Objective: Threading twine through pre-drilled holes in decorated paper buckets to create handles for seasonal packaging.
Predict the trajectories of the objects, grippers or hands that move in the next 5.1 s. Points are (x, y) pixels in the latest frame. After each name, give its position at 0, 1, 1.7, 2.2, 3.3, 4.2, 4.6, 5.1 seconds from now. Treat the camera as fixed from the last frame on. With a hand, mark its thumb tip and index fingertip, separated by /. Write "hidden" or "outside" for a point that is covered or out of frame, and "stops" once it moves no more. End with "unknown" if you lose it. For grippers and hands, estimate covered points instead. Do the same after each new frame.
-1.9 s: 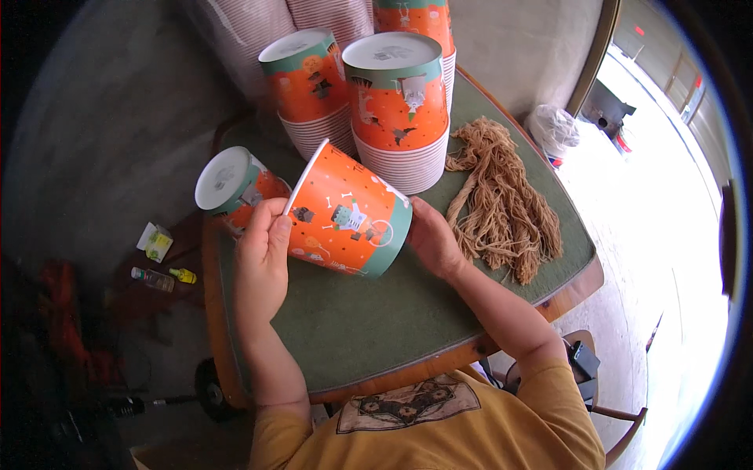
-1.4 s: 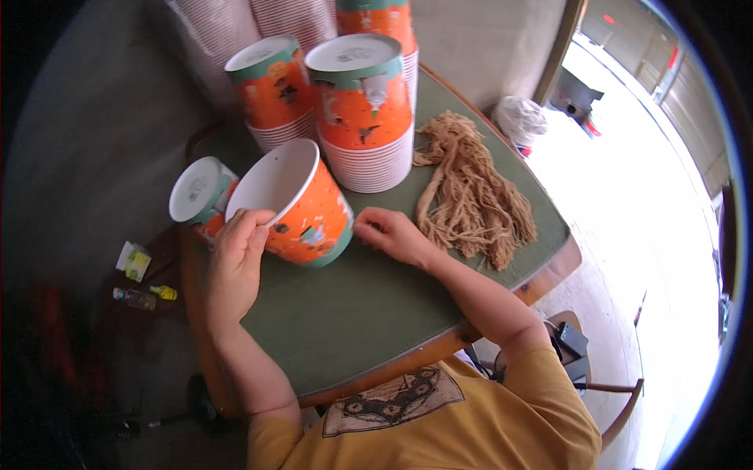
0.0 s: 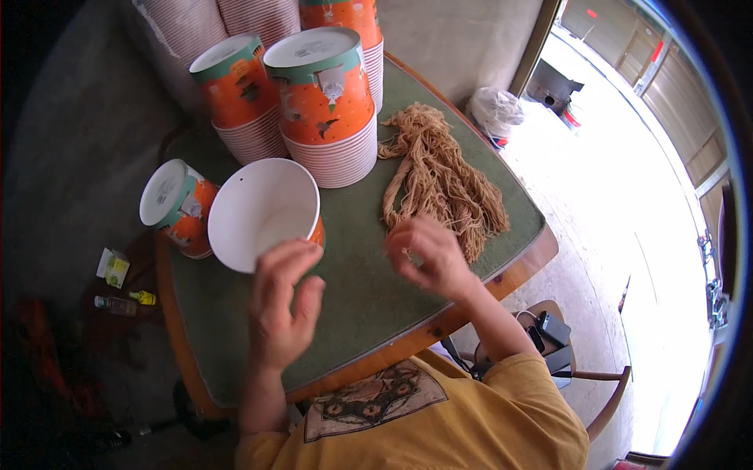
orange decorated paper bucket: (268, 216) (268, 216) (268, 216) (265, 218) (253, 217) stops
single strand of tan twine: hidden (315, 304) (313, 279) (309, 270) (283, 218) (283, 225) (282, 227) (331, 266)
left hand: (323, 278)/(314, 247) (299, 316)/(295, 319) (297, 285)/(293, 288) (278, 269)/(271, 255) (264, 227)/(264, 204) (255, 233)/(268, 214) (273, 234)/(281, 221) (285, 225)/(285, 225)
right hand: (396, 261)/(398, 249) (343, 298)/(340, 281) (311, 289)/(314, 278) (318, 278)/(323, 265) (290, 226)/(299, 211) (290, 236)/(294, 222) (297, 238)/(301, 223) (301, 234)/(309, 220)

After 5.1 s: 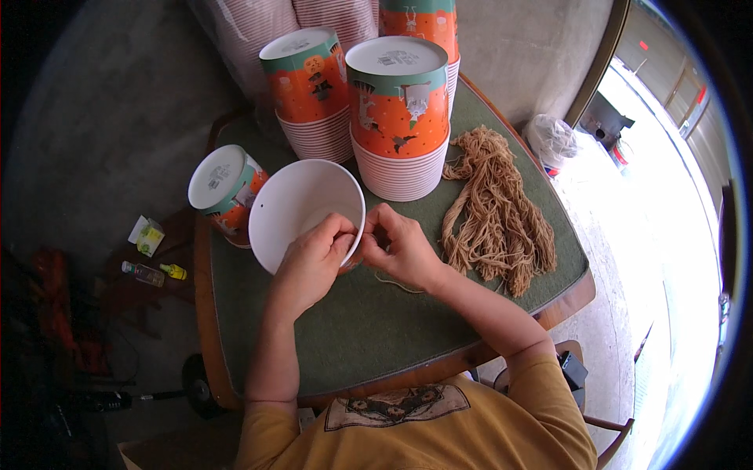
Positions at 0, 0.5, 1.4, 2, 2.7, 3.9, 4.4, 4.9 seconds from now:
orange decorated paper bucket: (308, 217) (310, 219) (315, 215) (330, 233) (328, 237) (332, 213) (341, 217) (338, 217)
single strand of tan twine: (387, 281) (388, 282) (422, 283) (417, 288) (418, 296) (437, 260) (439, 243) (384, 219)
left hand: (349, 233)/(348, 233) (352, 237)/(353, 235) (357, 224)/(351, 222) (395, 267)/(381, 243) (394, 260)/(383, 239) (371, 214)/(374, 214) (386, 226)/(389, 222) (373, 217)/(370, 216)
right hand: (361, 244)/(372, 232) (364, 247)/(374, 236) (370, 233)/(372, 226) (393, 253)/(392, 249) (394, 255)/(391, 255) (388, 221)/(386, 209) (395, 187)/(385, 188) (398, 196)/(387, 196)

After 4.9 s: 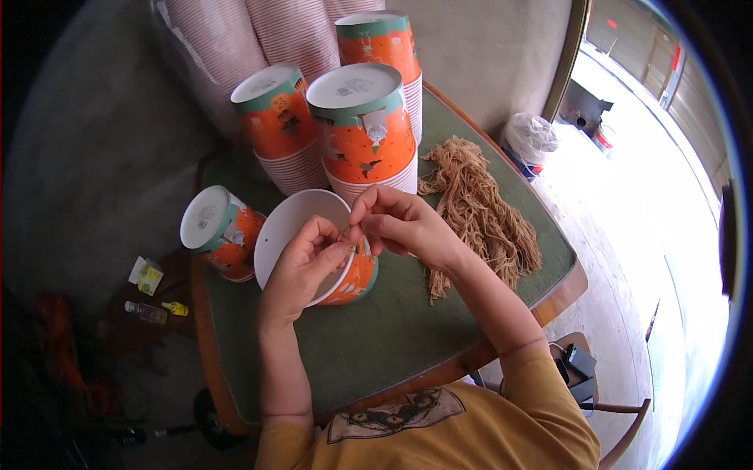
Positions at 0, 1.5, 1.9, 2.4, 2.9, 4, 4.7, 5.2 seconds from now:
single strand of tan twine: (355, 243) (340, 238) (337, 237) (345, 228) (345, 232) (341, 249) (357, 261) (383, 264)
left hand: (346, 242)/(344, 242) (337, 238)/(335, 236) (338, 243)/(331, 236) (336, 240)/(332, 231) (337, 241)/(334, 230) (339, 255)/(333, 250) (356, 256)/(353, 252) (376, 264)/(371, 263)
right hand: (364, 220)/(355, 222) (363, 242)/(352, 236) (356, 243)/(348, 233) (353, 238)/(348, 223) (352, 242)/(350, 228) (351, 262)/(350, 257) (365, 260)/(368, 256) (399, 272)/(394, 270)

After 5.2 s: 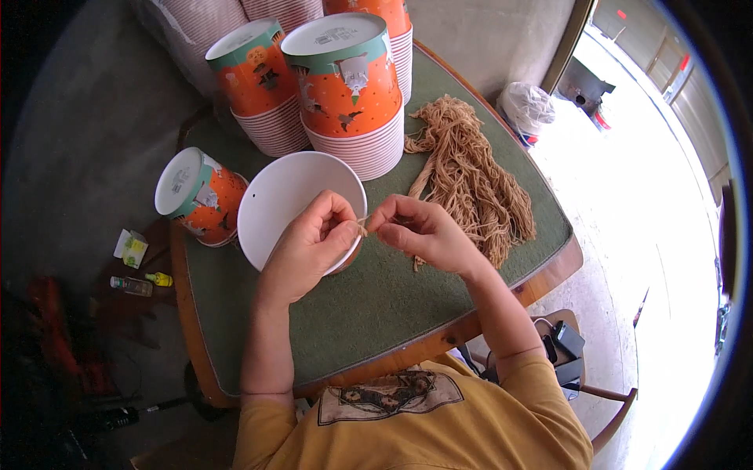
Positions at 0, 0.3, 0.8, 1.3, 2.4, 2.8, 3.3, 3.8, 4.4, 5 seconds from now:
single strand of tan twine: (362, 226) (358, 222) (359, 226) (359, 227) (360, 223) (360, 228) (365, 227) (362, 234) (352, 214) (361, 226)
left hand: (355, 226)/(350, 225) (352, 222)/(349, 220) (354, 223)/(349, 222) (346, 217)/(344, 219) (352, 215)/(345, 215) (349, 214)/(347, 215) (354, 222)/(349, 221) (355, 234)/(352, 228) (352, 231)/(353, 210) (351, 223)/(347, 202)
right hand: (381, 236)/(375, 233) (372, 243)/(373, 221) (368, 242)/(371, 230) (369, 245)/(374, 234) (370, 239)/(376, 232) (374, 243)/(380, 236) (375, 239)/(377, 231) (368, 241)/(373, 232) (359, 218)/(355, 220) (366, 234)/(371, 224)

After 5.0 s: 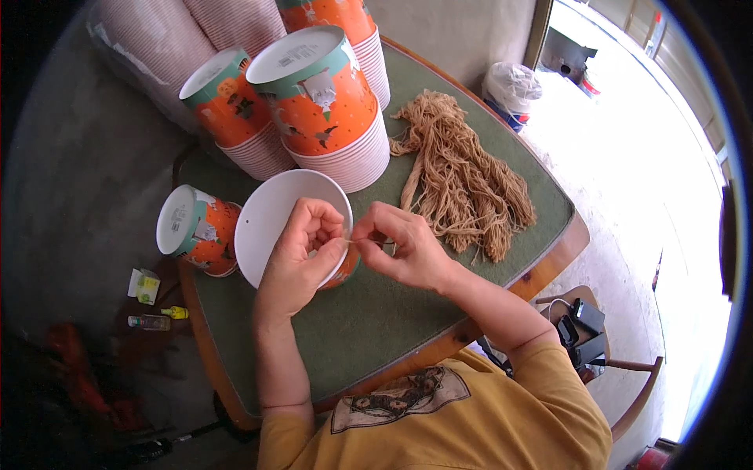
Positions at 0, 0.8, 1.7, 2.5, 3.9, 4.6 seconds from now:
left hand: (342, 239)/(334, 220) (344, 245)/(340, 224) (338, 242)/(340, 231) (333, 238)/(329, 237) (339, 233)/(332, 233) (340, 256)/(329, 245)

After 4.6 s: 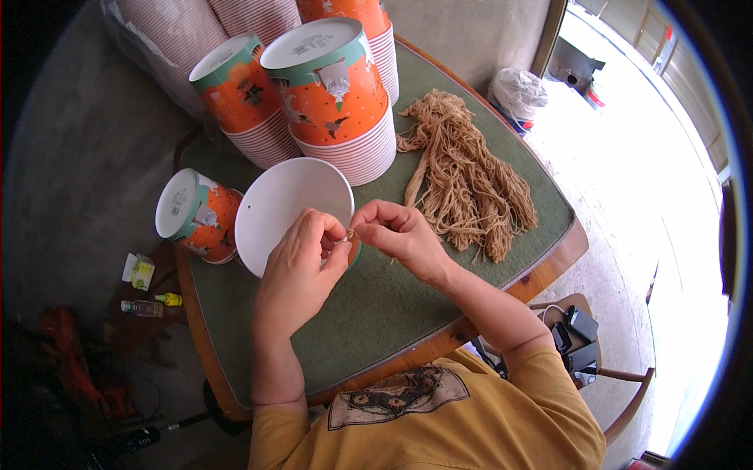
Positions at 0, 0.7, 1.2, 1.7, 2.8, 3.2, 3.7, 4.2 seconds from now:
right hand: (361, 231)/(355, 234) (357, 229)/(351, 231) (358, 227)/(350, 233) (360, 225)/(350, 231) (358, 231)/(351, 234) (355, 246)/(354, 235) (352, 249)/(356, 237) (357, 232)/(352, 233)

